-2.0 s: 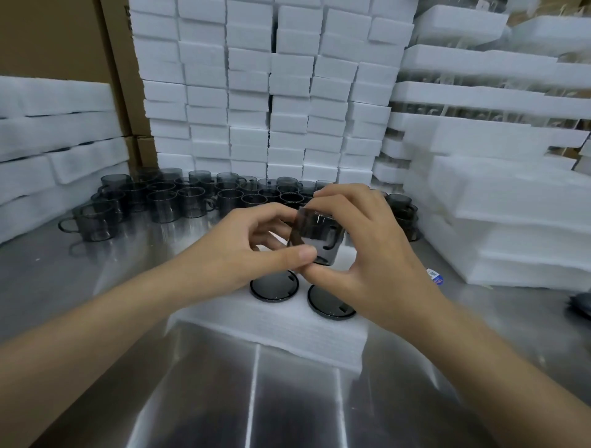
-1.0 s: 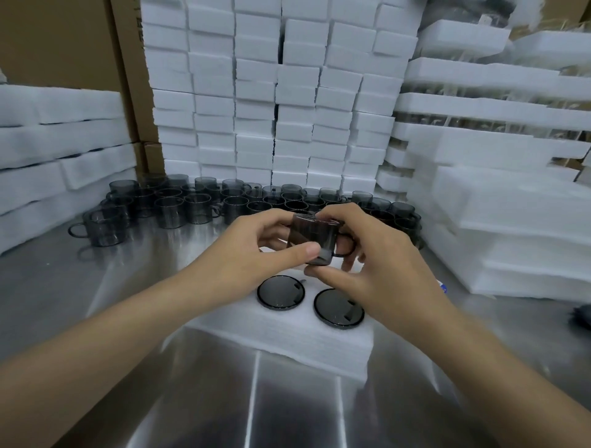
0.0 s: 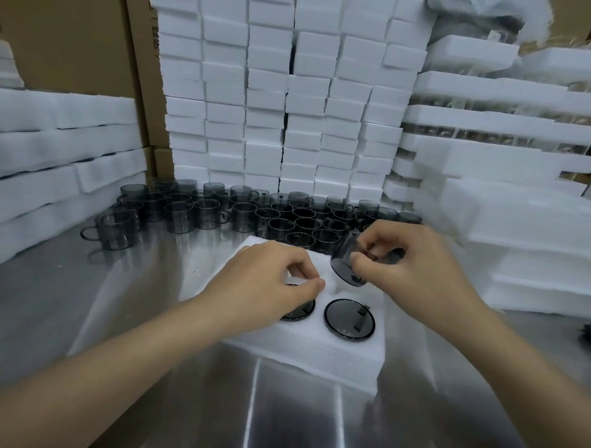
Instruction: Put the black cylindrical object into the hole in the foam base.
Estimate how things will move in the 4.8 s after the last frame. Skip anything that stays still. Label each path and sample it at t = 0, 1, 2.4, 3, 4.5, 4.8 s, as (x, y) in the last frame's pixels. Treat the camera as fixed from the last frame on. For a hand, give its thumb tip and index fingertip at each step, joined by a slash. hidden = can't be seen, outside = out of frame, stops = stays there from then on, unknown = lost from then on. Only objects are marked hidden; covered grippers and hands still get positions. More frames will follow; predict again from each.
smoky black glass cup: (352, 260) (350, 274) (352, 281) stops
white foam base with holes: (300, 321) (303, 323) (303, 324) (301, 325) (289, 316) (289, 316)
left hand: (322, 278)/(314, 284) (321, 275)/(317, 282) (312, 283)/(311, 287) (319, 277)/(317, 284) (241, 237)/(282, 207) (240, 239)/(272, 222)
right hand: (353, 259)/(361, 262) (326, 274)/(345, 273) (310, 273)/(306, 240) (345, 241)/(339, 209) (313, 284)/(304, 266) (314, 289)/(305, 268)

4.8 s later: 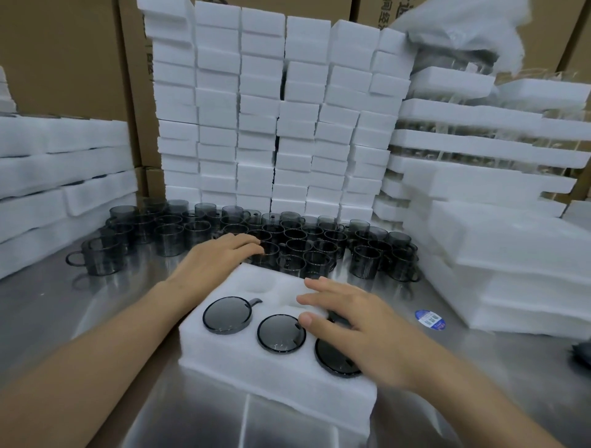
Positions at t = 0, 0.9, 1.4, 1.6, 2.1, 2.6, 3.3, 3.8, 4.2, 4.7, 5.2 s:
smoky black glass cup: (265, 255) (285, 267) (308, 286) (313, 293) (320, 261) (331, 249) (336, 261) (317, 255) (340, 279) (340, 271) (337, 283)
white foam base with holes: (279, 345) (308, 345) (332, 360) (341, 367) stops
left hand: (231, 261)/(263, 244) (287, 282)/(280, 282) (311, 294)/(301, 301) (320, 296)/(309, 303) (305, 285)/(320, 261) (315, 276)/(297, 216) (296, 253)/(295, 251) (291, 243)/(296, 240) (330, 281)/(330, 265) (280, 240)/(307, 252) (308, 311)/(319, 298)
right hand: (304, 317)/(295, 294) (336, 306)/(348, 306) (346, 298)/(344, 302) (345, 298)/(327, 279) (320, 289)/(322, 226) (334, 273)/(345, 204) (349, 244)/(333, 265) (311, 286)/(327, 238) (304, 303)/(318, 248) (311, 299)/(330, 262) (322, 296)/(321, 296)

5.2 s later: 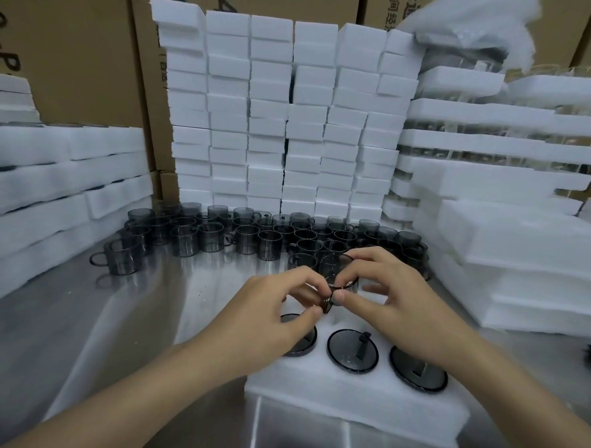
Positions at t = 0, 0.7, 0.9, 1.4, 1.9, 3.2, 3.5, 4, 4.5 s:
smoky black glass cup: (347, 280) (355, 288) (356, 292) (353, 280) (354, 288) (353, 290) stops
left hand: (319, 308)/(330, 296) (322, 316)/(335, 309) (322, 317)/(335, 308) (325, 317)/(331, 289) (326, 334)/(335, 308) (332, 330)/(338, 306) (329, 331)/(337, 307) stops
right hand: (333, 293)/(332, 293) (343, 319)/(332, 261) (346, 314)/(339, 261) (336, 297)/(340, 257) (339, 310)/(327, 259) (340, 298)/(333, 255) (338, 297)/(332, 257) (336, 300)/(330, 264) (335, 299)/(330, 263)

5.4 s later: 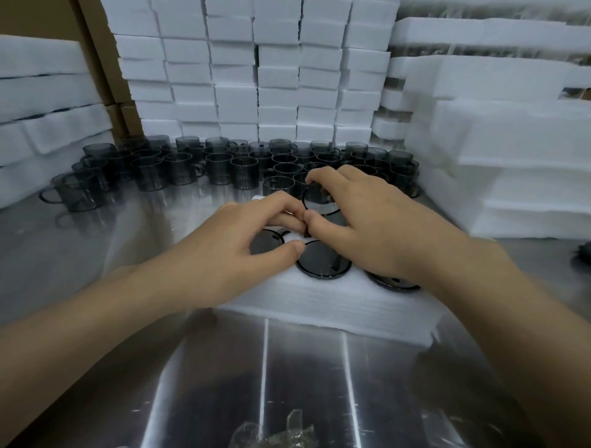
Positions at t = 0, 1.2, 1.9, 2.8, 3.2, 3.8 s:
smoky black glass cup: (323, 203) (328, 203) (330, 213) (327, 218) stops
left hand: (303, 241)/(312, 223) (304, 241)/(313, 216) (306, 242)/(320, 226) (303, 243)/(315, 240) stops
right hand: (305, 209)/(307, 178) (308, 203)/(308, 186) (319, 223)/(316, 204) (320, 222)/(317, 209) (375, 175)/(385, 214) (383, 189)/(387, 220)

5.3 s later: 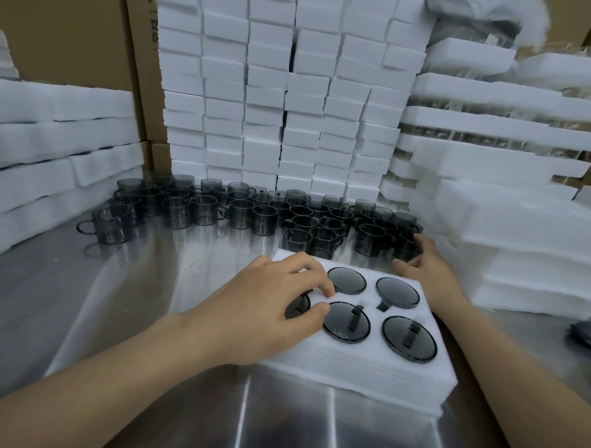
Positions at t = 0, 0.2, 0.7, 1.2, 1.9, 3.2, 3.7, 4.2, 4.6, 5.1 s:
smoky black glass cup: (407, 245) (407, 244) (385, 202) (298, 232) (306, 240) (329, 260) (326, 254) (326, 230) (329, 240) (320, 256)
left hand: (330, 304)/(335, 302) (330, 304)/(336, 301) (295, 256)/(312, 242) (318, 261)/(308, 219) (312, 277)/(306, 214) (316, 260)/(330, 243) (287, 224)/(333, 252) (290, 225)/(294, 214) (292, 224)/(336, 240) (311, 233)/(337, 251)
right hand: (393, 259)/(411, 235) (398, 260)/(406, 256) (393, 209)/(399, 211) (310, 257)/(307, 241) (293, 265)/(342, 237) (316, 234)/(354, 236) (308, 260)/(330, 233) (322, 251)/(341, 210) (308, 258)/(328, 215) (298, 280)/(306, 232)

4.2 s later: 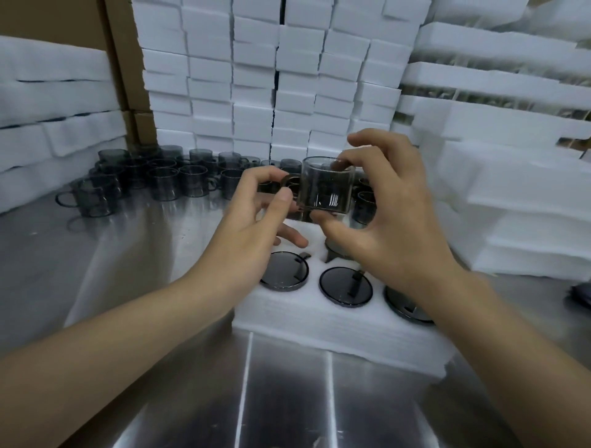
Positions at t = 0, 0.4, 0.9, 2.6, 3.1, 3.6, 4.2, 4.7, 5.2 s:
smoky black glass cup: (325, 187) (329, 195) (319, 213) (317, 232) (319, 234) (317, 234) (317, 209) (319, 202) (325, 194)
left hand: (284, 187)/(290, 175) (287, 181)/(335, 201) (308, 192)/(336, 213) (326, 218)/(327, 244) (329, 221)/(321, 239) (331, 220)/(330, 250) (300, 205)/(312, 228) (291, 191)/(331, 219) (295, 209)/(317, 217)
right hand: (320, 214)/(340, 169) (306, 221)/(326, 173) (295, 244)/(303, 192) (301, 254)/(289, 201) (297, 252)/(291, 205) (294, 252)/(291, 205) (285, 244)/(311, 195) (302, 232)/(326, 186) (303, 218)/(343, 203)

